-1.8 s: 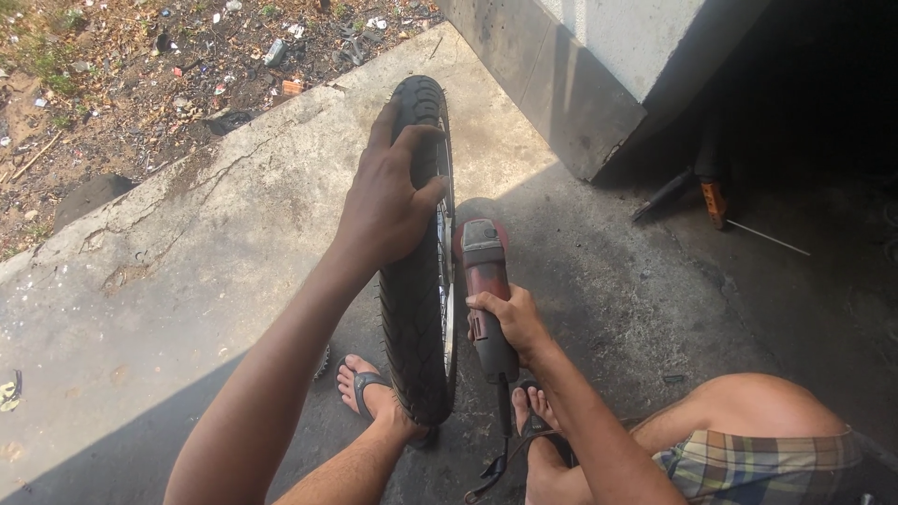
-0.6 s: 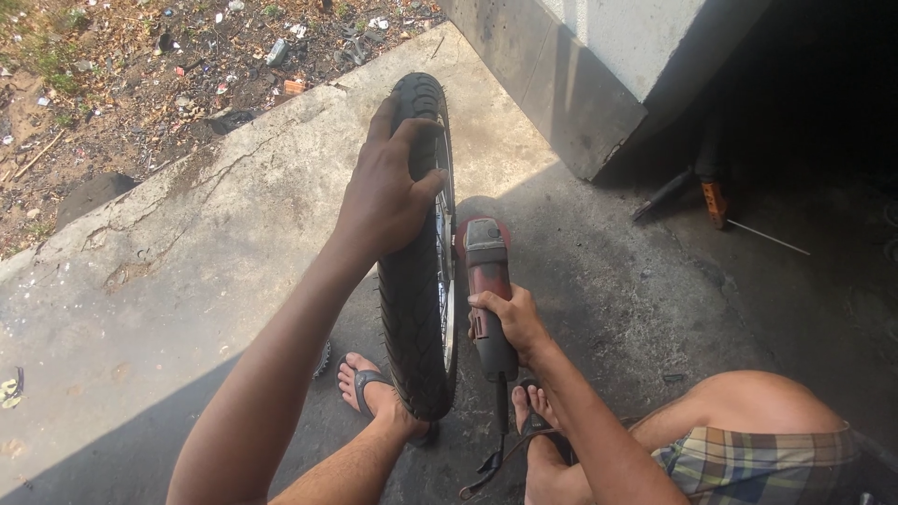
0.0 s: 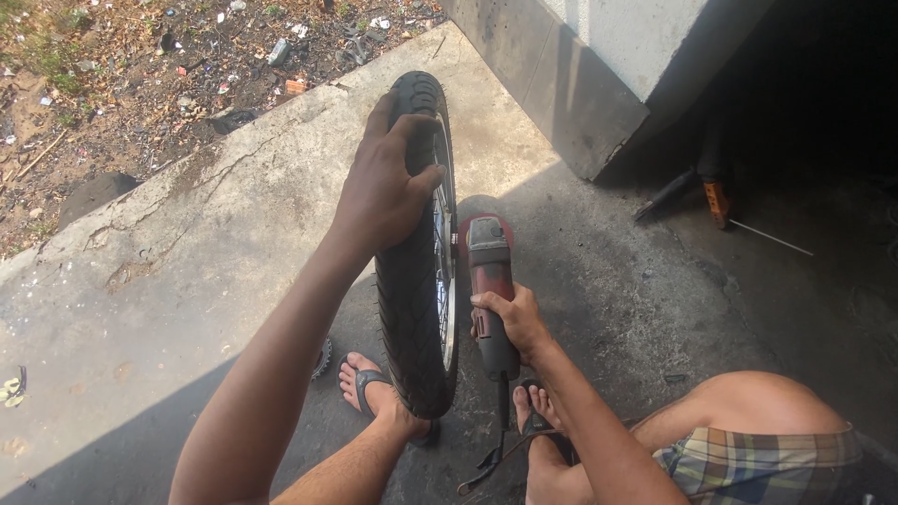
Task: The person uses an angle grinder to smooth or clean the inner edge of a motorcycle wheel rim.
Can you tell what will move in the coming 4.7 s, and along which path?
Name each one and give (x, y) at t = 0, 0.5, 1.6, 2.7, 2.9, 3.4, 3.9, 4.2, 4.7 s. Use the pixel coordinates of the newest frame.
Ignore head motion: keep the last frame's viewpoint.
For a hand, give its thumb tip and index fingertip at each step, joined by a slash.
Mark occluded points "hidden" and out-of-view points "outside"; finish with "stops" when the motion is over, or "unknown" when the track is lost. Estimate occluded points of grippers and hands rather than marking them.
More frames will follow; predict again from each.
left hand: (434, 173)/(427, 122) (436, 170)/(427, 119) (439, 167)/(430, 117) (440, 172)/(432, 122) (441, 172)/(432, 125) (444, 178)/(434, 130) (441, 176)/(430, 129) (434, 175)/(424, 129) (458, 243)/(434, 150)

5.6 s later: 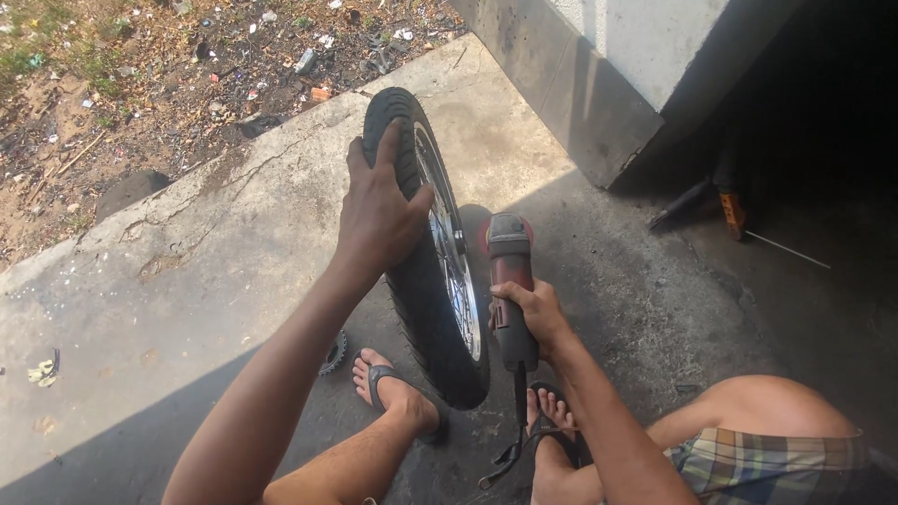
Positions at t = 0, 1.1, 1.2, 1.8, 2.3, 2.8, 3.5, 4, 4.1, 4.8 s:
red and gray angle grinder: (511, 286) (493, 290) stops
left hand: (428, 191)/(390, 116) (424, 206)/(388, 127) (425, 207)/(389, 128) (426, 207)/(391, 126) (428, 208)/(393, 126) (430, 208)/(397, 127) (433, 209)/(397, 126) (429, 204)/(396, 122) stops
right hand: (497, 289)/(498, 289) (478, 298)/(483, 293) stops

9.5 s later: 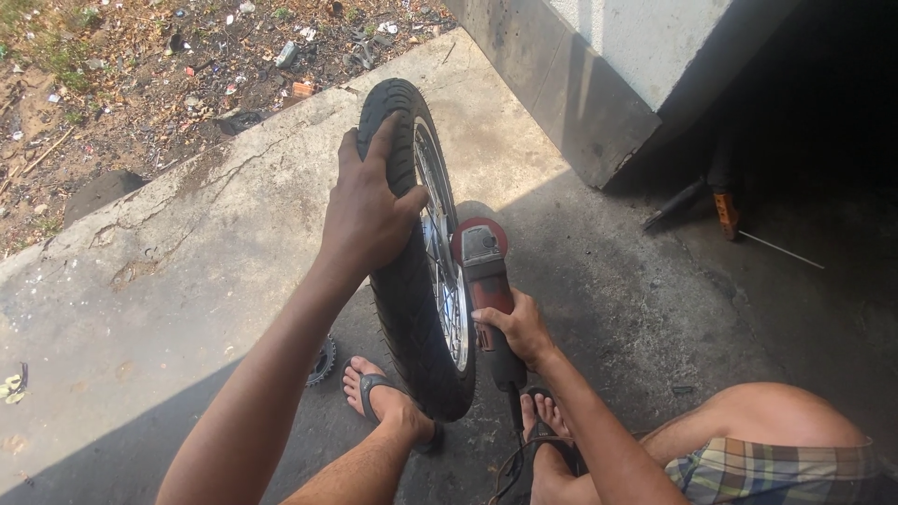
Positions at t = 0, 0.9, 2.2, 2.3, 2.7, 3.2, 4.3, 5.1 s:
spoked motorcycle wheel with black tire: (415, 251) (419, 253) (421, 285) (422, 282) (409, 265) (415, 266) stops
left hand: (419, 195)/(388, 111) (426, 201)/(395, 115) (433, 288)/(364, 181) (437, 276)/(390, 175) (411, 231)/(375, 146) (425, 239)/(385, 155) (429, 239)/(392, 155) (435, 241)/(392, 159)

